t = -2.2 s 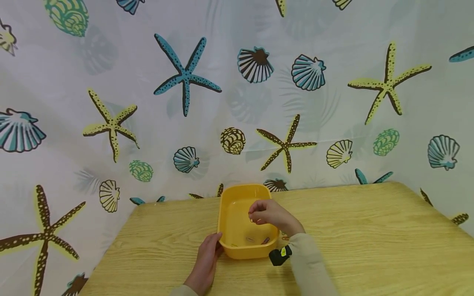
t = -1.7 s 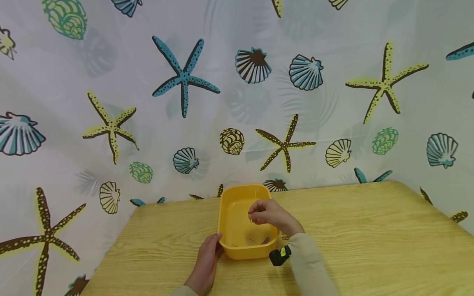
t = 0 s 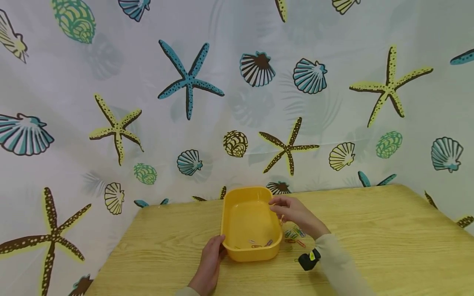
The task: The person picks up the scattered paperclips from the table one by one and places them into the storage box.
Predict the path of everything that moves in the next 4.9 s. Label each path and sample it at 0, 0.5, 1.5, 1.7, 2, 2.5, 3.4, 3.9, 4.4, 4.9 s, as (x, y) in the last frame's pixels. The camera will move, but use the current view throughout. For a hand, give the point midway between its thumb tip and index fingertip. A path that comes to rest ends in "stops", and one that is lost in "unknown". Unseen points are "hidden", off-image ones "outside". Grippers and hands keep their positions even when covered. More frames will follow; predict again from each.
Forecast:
green paperclip: hidden (300, 259) (300, 262) (301, 263) (301, 262) (303, 262) (283, 223) (260, 218) (254, 222) (247, 243)
right hand: (270, 204) (291, 224) (301, 256) (303, 257) (303, 256) (304, 255) (285, 219) (262, 215) (256, 218) (256, 218)

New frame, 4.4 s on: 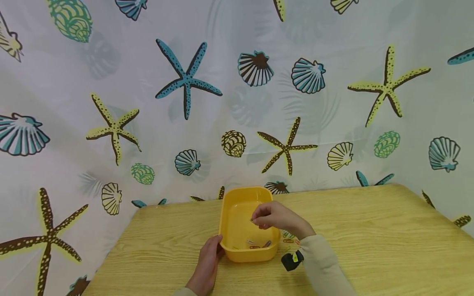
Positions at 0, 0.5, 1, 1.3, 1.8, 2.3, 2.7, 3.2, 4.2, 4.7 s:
green paperclip: (252, 222) (245, 244) stops
orange-red paperclip: (297, 243) (297, 243) (297, 243) (297, 243) (297, 243) (297, 243) (300, 244) (300, 242) (302, 232) (288, 220)
right hand: (254, 218) (255, 218) (257, 216) (268, 213) (292, 219) (297, 228) (295, 236) (300, 237) (302, 228) (287, 217)

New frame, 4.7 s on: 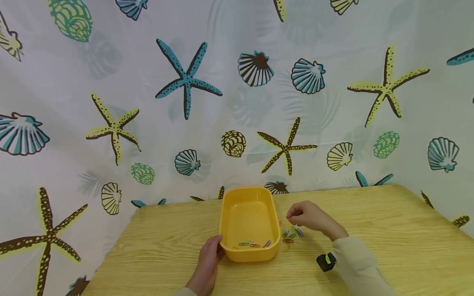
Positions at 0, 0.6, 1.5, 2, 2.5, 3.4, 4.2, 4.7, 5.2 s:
orange-red paperclip: (288, 220) (264, 220) (261, 221) (265, 238) stops
right hand: (287, 217) (264, 215) (260, 216) (259, 214) (265, 208) (299, 218) (301, 226) stops

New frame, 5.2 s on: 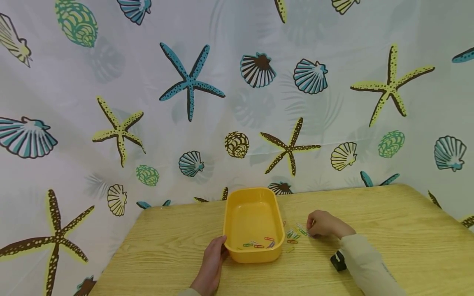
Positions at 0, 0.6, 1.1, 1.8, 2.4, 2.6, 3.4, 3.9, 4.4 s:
blue-purple paperclip: (309, 230) (308, 224) (299, 220) (285, 221) (279, 225) (279, 225) (261, 247) stops
right hand: (308, 227) (307, 222) (298, 217) (283, 216) (276, 221) (276, 221) (275, 219) (285, 220) (289, 232)

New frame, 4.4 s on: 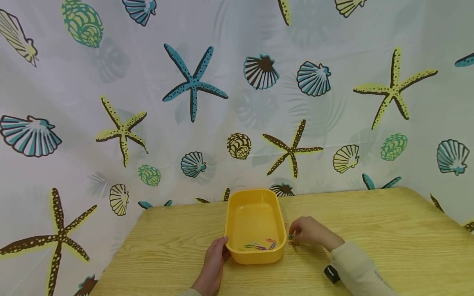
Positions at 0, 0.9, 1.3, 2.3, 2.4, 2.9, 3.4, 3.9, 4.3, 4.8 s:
yellow paperclip: hidden (294, 243) (296, 237) (291, 229) (290, 228) (284, 229) (272, 234) (266, 238) (266, 238) (264, 244)
right hand: (291, 234) (295, 239) (296, 232) (291, 225) (290, 224) (283, 222) (272, 225) (266, 231) (265, 230) (268, 226)

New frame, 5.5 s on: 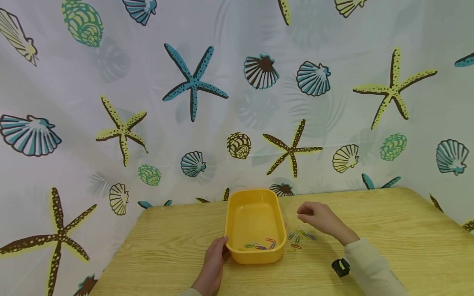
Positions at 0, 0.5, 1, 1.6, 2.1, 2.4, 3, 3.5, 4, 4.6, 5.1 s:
purple paperclip: (312, 237) (312, 237) (312, 237) (313, 234) (315, 231) (316, 229) (303, 225) (292, 224) (282, 229) (277, 236) (277, 236)
right hand: (296, 213) (309, 222) (310, 227) (312, 229) (314, 228) (314, 227) (301, 221) (290, 218) (280, 220) (275, 228) (275, 228)

